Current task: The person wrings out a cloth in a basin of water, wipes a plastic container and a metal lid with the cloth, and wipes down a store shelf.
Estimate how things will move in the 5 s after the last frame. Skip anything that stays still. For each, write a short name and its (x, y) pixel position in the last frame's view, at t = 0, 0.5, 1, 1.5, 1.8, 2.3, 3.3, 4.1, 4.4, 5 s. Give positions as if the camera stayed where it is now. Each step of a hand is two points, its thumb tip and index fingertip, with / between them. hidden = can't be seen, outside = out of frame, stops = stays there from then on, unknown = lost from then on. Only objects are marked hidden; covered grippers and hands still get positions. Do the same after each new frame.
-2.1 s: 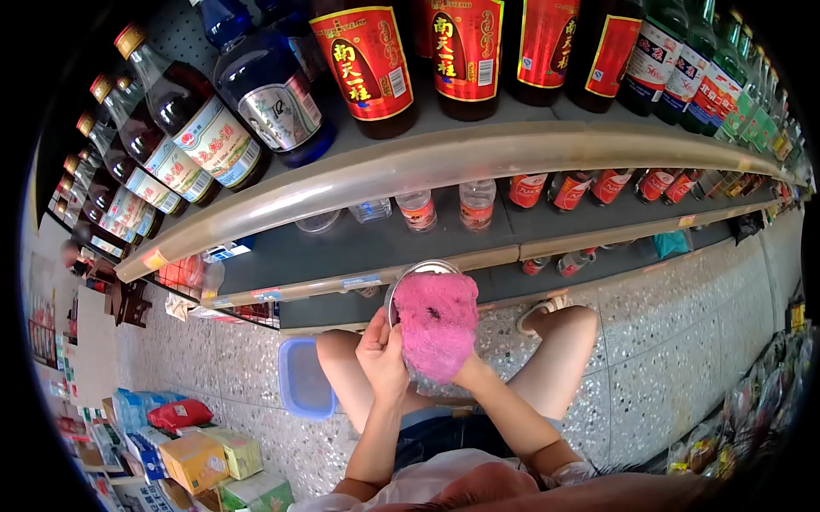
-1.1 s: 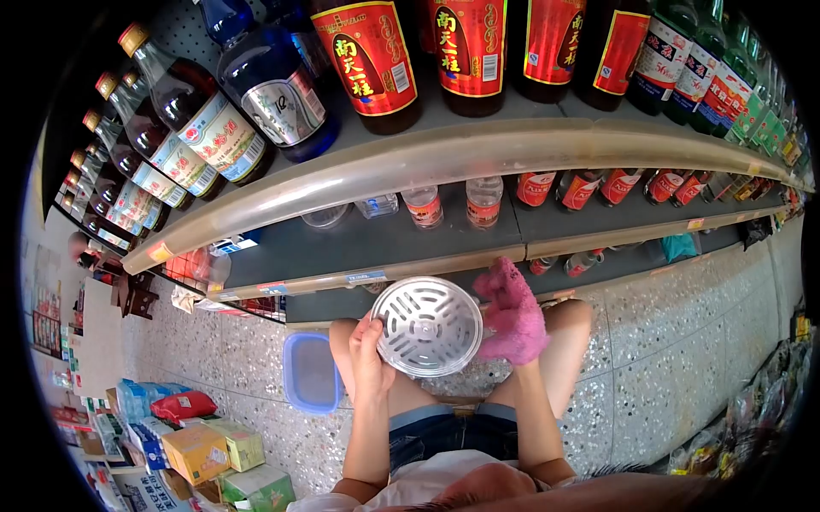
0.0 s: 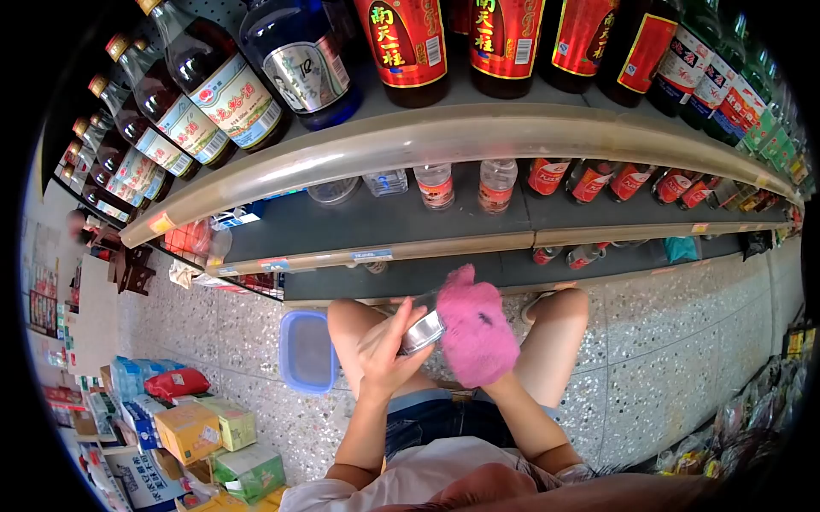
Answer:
pink cloth: (475, 332) (488, 321) (506, 312) (476, 329) (484, 333) (474, 333) (494, 296) (441, 334) (479, 316) (482, 324)
round slotted metal lid: (422, 329) (432, 321) (444, 323) (428, 329) (435, 330) (426, 328) (419, 307) (419, 304) (427, 318) (430, 326)
left hand: (428, 338)/(410, 297) (426, 341)/(386, 302) (451, 338)/(435, 304) (448, 330)/(434, 310) (443, 339)/(428, 321) (441, 333)/(427, 312) (414, 319)/(398, 299) (421, 335)/(411, 316) (426, 341)/(420, 322) (430, 344)/(421, 325)
right hand: (442, 336)/(443, 303) (448, 314)/(455, 286) (475, 314)/(484, 290) (445, 349)/(455, 305) (451, 338)/(455, 307) (447, 341)/(457, 307) (511, 298)/(510, 305) (447, 351)/(434, 345) (479, 333)/(472, 319) (480, 338)/(475, 327)

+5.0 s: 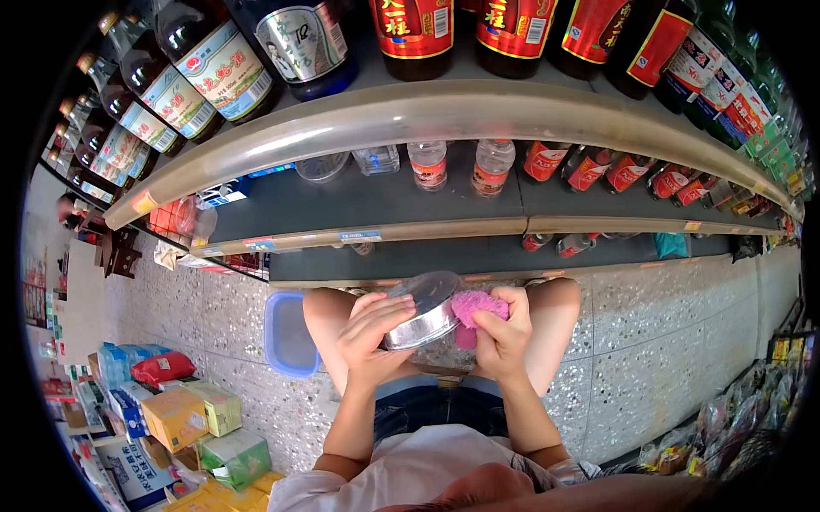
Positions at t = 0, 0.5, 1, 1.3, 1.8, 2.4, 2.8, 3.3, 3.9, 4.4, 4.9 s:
pink cloth: (475, 311) (459, 321) (473, 296) (473, 306) (466, 314) (481, 303) (457, 328) (481, 299) (469, 299) (463, 298) (457, 320)
round slotted metal lid: (422, 311) (424, 302) (411, 316) (421, 309) (434, 296) (422, 308) (437, 299) (426, 312) (408, 312) (418, 308) (451, 288)
left hand: (421, 330)/(412, 310) (427, 328)/(417, 307) (404, 335)/(376, 316) (418, 335)/(397, 299) (434, 316)/(432, 296) (420, 324)/(415, 303) (435, 325)/(435, 306) (422, 329)/(410, 308) (374, 330)/(369, 299) (432, 321)/(419, 282) (456, 313)/(454, 292)
right hand: (473, 325)/(469, 313) (458, 337)/(451, 326) (450, 322)/(465, 290) (460, 326)/(466, 306) (465, 334)/(462, 323) (478, 319)/(472, 308) (460, 343)/(454, 337) (477, 319)/(472, 302) (444, 323)/(457, 290) (457, 321)/(454, 295) (461, 337)/(448, 330)

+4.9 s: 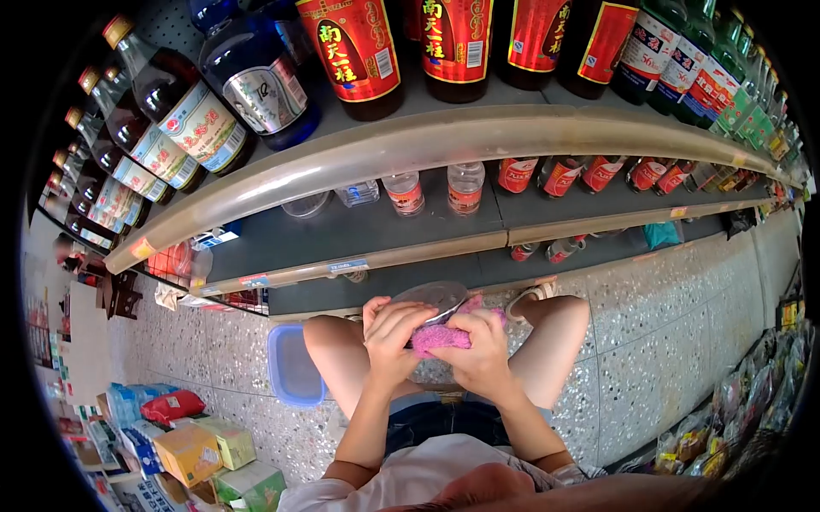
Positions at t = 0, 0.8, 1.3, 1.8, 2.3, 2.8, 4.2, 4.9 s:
pink cloth: (439, 338) (433, 333) (467, 315) (459, 308) (501, 314) (511, 316) (517, 317) (544, 326)
round slotted metal lid: (430, 308) (415, 314) (420, 322) (406, 329) (434, 317) (442, 314) (412, 321) (449, 326)
left hand: (438, 331)/(433, 312) (417, 335)/(407, 316) (423, 337)/(411, 318) (402, 343)/(386, 319) (423, 331)/(415, 301) (432, 329)/(424, 300) (397, 328)/(380, 307) (438, 329)/(427, 305)
right hand: (445, 353)/(432, 348) (440, 347)/(428, 342) (469, 329)/(459, 320) (467, 326)/(453, 308) (500, 334)/(496, 311) (508, 337)/(506, 310) (544, 293)/(548, 277) (560, 307)/(561, 294)

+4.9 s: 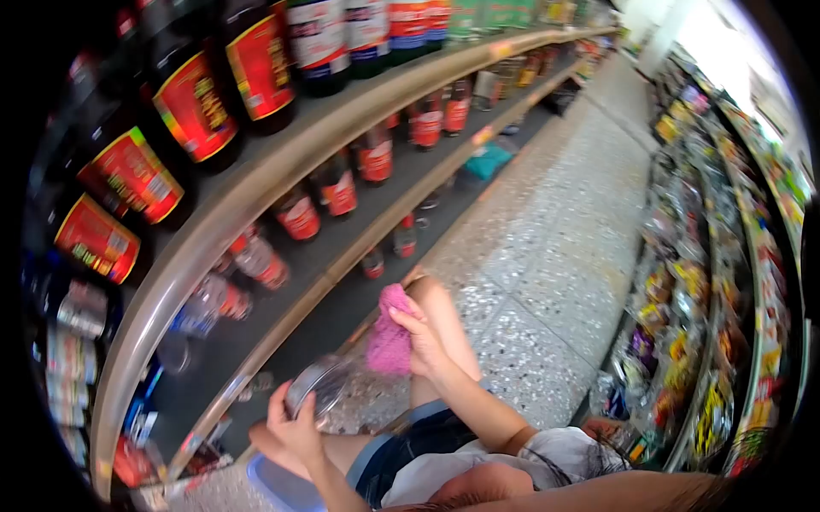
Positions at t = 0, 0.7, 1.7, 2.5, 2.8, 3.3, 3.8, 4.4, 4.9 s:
pink cloth: (391, 334) (322, 380) (281, 361) (297, 392) (312, 395) (293, 357) (295, 381) (311, 389) (292, 386)
round slotted metal lid: (318, 388) (292, 417) (279, 391) (267, 388) (270, 391) (295, 393) (280, 388) stops
left hand: (311, 396)/(289, 384) (300, 425)/(276, 422) (263, 406)/(270, 390) (235, 413)/(254, 398) (233, 414)/(251, 395) (259, 407)/(279, 393) (259, 410)/(277, 402) (243, 417)/(261, 399) (254, 414)/(274, 411)
right hand: (391, 310)/(387, 297) (333, 390)/(315, 384) (298, 383)/(275, 359) (319, 426)/(293, 429) (336, 402)/(313, 406) (318, 371)/(289, 360) (306, 420)/(277, 413) (337, 396)/(307, 394) (306, 415)/(282, 411)

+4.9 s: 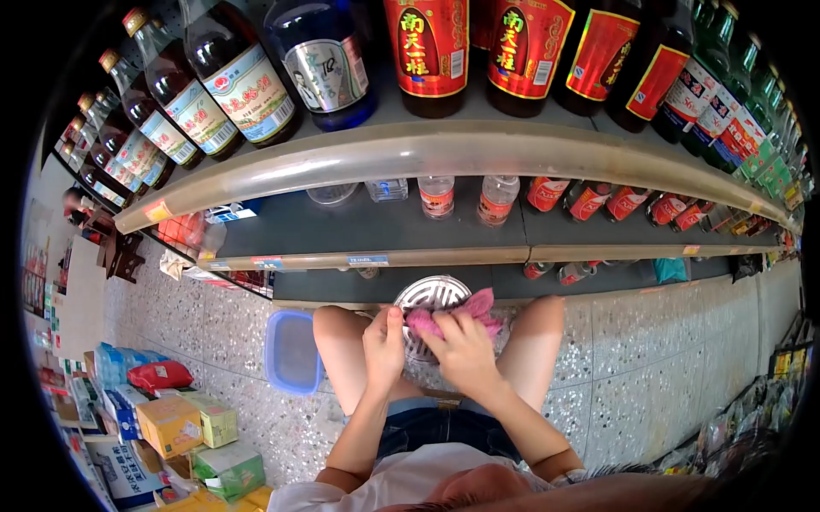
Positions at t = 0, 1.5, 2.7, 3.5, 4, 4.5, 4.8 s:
pink cloth: (455, 315) (449, 342) (438, 338) (459, 323) (458, 329) (459, 300) (459, 303)
round slotted metal lid: (432, 307) (439, 299) (426, 296) (432, 316) (428, 318) (423, 346) (423, 340)
left hand: (393, 307)/(406, 317) (423, 319)/(443, 317) (416, 321)/(431, 315) (410, 321)/(434, 322) (406, 317)/(429, 320) (410, 333)/(426, 322) (409, 322)/(427, 313)
right hand: (440, 346)/(423, 326) (449, 365)/(437, 352) (439, 357)/(427, 340) (465, 338)/(453, 323) (463, 347)/(449, 331) (467, 321)/(450, 298) (466, 326)/(449, 303)

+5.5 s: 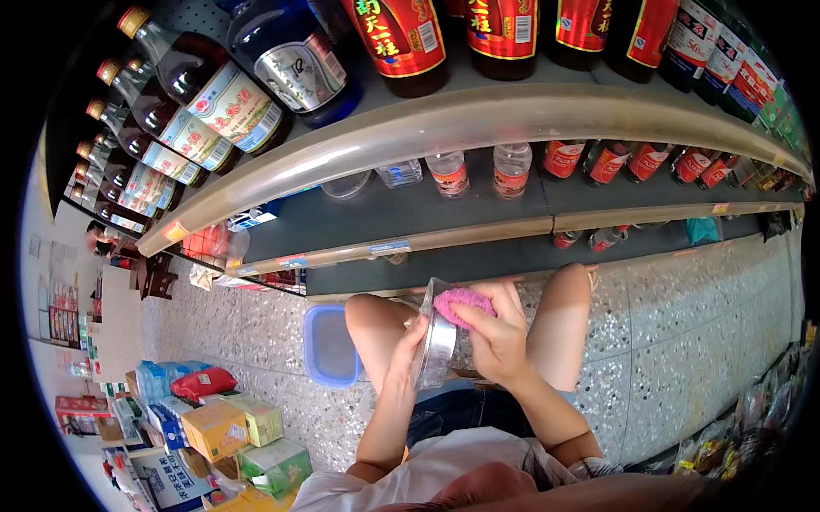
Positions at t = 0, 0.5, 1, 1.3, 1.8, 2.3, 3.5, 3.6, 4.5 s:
pink cloth: (463, 305) (458, 300) (466, 336) (492, 316) (488, 313) (503, 308) (512, 322) (509, 320) (452, 256)
round slotted metal lid: (437, 334) (437, 328) (414, 277) (370, 269) (291, 224) (290, 227) (282, 227) stops
round metal lid in clear plastic: (346, 186) (346, 186) (346, 186) (346, 186) (346, 186) (346, 186) (344, 195) (337, 203) (461, 267)
left hand: (421, 319)/(441, 311) (417, 314)/(436, 306) (384, 276)/(396, 269) (327, 281)/(347, 271) (262, 230)/(275, 241) (270, 227)/(268, 236) (319, 197)/(319, 199) (316, 215)/(318, 213) (424, 296)/(423, 271)
right hand: (471, 322)/(452, 303) (461, 307)/(446, 282) (475, 335)/(461, 312) (501, 315)/(492, 282) (495, 309)/(485, 284) (509, 308)/(501, 283) (516, 319)/(513, 293) (514, 318)/(511, 290) (448, 286)/(441, 256)

